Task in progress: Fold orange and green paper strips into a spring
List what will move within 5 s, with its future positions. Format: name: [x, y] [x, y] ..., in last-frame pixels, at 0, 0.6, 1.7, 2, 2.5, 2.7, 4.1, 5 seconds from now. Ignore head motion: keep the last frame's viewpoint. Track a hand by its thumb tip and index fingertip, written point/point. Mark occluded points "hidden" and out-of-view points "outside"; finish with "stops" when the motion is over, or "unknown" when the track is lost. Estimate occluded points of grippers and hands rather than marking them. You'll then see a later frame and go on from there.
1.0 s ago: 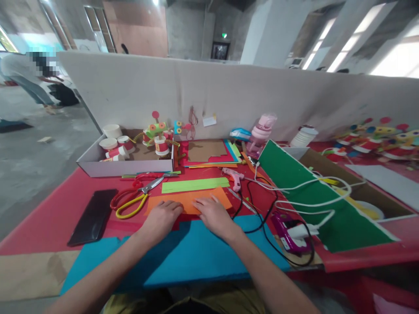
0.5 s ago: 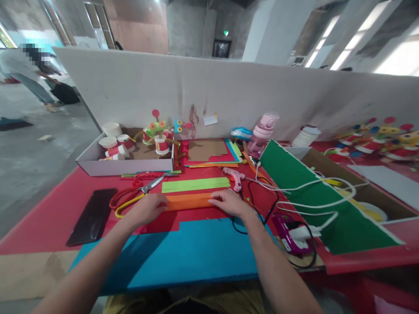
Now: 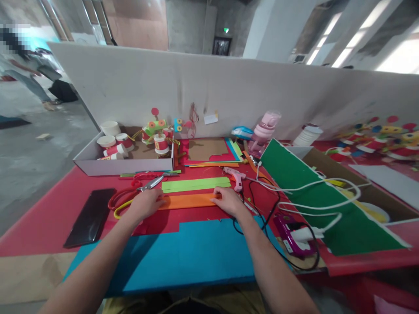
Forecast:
left hand: [163, 199]/[159, 202] [164, 197]/[160, 200] [169, 203]/[192, 202] [170, 202]/[191, 202] [171, 204]/[189, 202] [171, 204]/[190, 202] [155, 230]/[159, 212] [159, 235]/[157, 213]
right hand: [213, 198]/[215, 198] [213, 196]/[215, 196] [213, 196]/[215, 193] [220, 193]/[219, 185] [186, 229]/[189, 201] [198, 221]/[199, 199] [182, 228]/[188, 197] [201, 223]/[202, 199]

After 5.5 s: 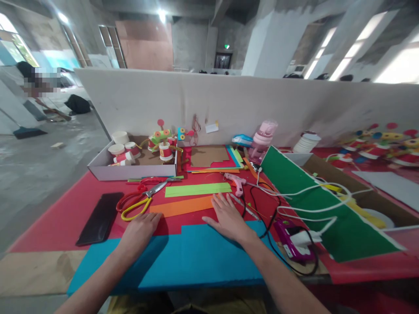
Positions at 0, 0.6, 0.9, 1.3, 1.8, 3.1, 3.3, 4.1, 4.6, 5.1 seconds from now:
orange paper strip: [186, 207] [195, 208] [196, 207] stops
red utility knife: hidden hidden hidden [149, 183] [110, 217] [118, 226] [119, 226] [124, 227] [131, 226] [136, 227]
left hand: [150, 223]/[160, 217] [161, 229]/[160, 215] [159, 186]/[159, 183] [156, 181]/[159, 180] [130, 205]/[140, 195] [127, 219]/[142, 208] [129, 219]/[143, 208] [135, 220]/[147, 211] [137, 222]/[152, 210] [143, 222]/[156, 211]
right hand: [202, 217]/[209, 198] [177, 227]/[176, 205] [172, 217]/[174, 201] [169, 221]/[173, 199] [168, 222]/[171, 201] unknown

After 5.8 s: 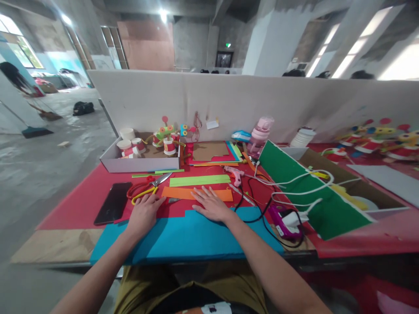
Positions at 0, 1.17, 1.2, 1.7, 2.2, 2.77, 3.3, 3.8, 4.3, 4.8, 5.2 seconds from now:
red utility knife: [149, 209] [153, 208] [153, 208] [156, 210] [163, 209] [172, 208] [173, 210] [175, 210] [174, 211] [180, 213] [186, 211]
left hand: [154, 206]/[166, 197] [158, 206]/[169, 197] [158, 205]/[169, 196] [160, 206]/[171, 197] [166, 207]/[178, 197] [176, 207]/[185, 198] [179, 207]/[188, 197] [180, 210]/[191, 199] [178, 211]/[189, 200] [185, 212]/[197, 200] [191, 213]/[202, 201]

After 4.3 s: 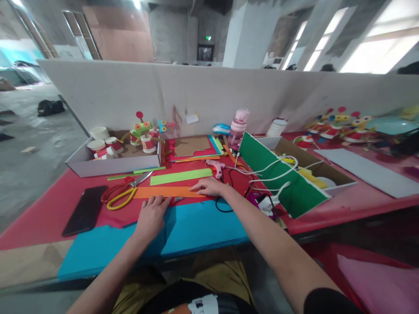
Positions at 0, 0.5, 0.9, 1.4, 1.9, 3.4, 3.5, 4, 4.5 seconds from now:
orange paper strip: [172, 192] [171, 192] [171, 192] [171, 193] [171, 192] [172, 181] [173, 179] [175, 169] [176, 172]
orange paper strip: hidden hidden hidden hidden hidden hidden [158, 175] [161, 168] [173, 191]
red utility knife: [155, 210] [160, 212] [167, 209] [173, 210] [122, 190] hidden hidden hidden hidden
left hand: [158, 210]/[170, 197] [166, 210]/[178, 197] [171, 210]/[183, 198] [177, 211]/[188, 197] [135, 183]/[145, 172] unknown
right hand: [198, 194]/[190, 191] [198, 192]/[190, 190] [197, 192]/[190, 190] [197, 192]/[190, 190] [183, 185]/[179, 185] [176, 170]/[179, 174] [178, 169]/[182, 173] [182, 170]/[184, 168] [176, 196]/[176, 191]

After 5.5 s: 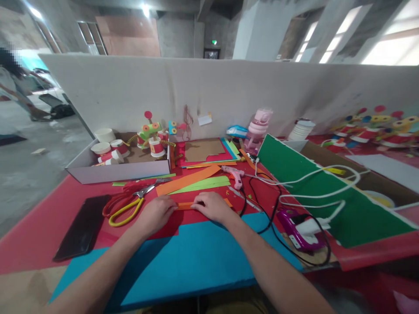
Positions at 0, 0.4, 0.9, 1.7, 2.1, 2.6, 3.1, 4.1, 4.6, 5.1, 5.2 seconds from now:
orange paper strip: [185, 206] [186, 205] [188, 206] [186, 206] [187, 206] [187, 206] [187, 206] [188, 205] [189, 205] [194, 205] [194, 205]
left hand: [176, 206]/[177, 211] [174, 203]/[172, 207] [176, 207]/[175, 212] [167, 206]/[173, 207] [172, 205]/[172, 208] [172, 205]/[171, 209] [173, 203]/[171, 208] [174, 203]/[172, 208] [179, 209]/[196, 205] stops
right hand: [192, 207]/[194, 208] [193, 203]/[197, 205] [195, 206]/[199, 208] [195, 204]/[197, 202] [194, 205]/[199, 205] [194, 203]/[199, 205] [194, 203]/[199, 204] [194, 202]/[198, 203] [195, 202]/[198, 203] [211, 201]/[214, 201] [213, 200]/[216, 201]

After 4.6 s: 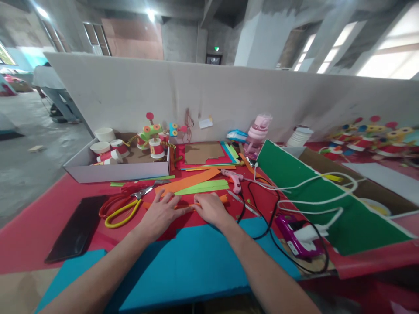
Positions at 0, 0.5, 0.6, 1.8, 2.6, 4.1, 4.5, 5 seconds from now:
left hand: [177, 212]/[194, 207] [175, 211]/[191, 208] [174, 210]/[191, 208] [176, 212]/[190, 209] [175, 211]/[190, 209] [149, 223]/[151, 228] [149, 220]/[147, 230] [150, 217]/[148, 223]
right hand: [193, 205]/[196, 206] [209, 204]/[212, 204] [211, 204]/[214, 204] [185, 248]/[189, 211] [203, 233]/[202, 209] unknown

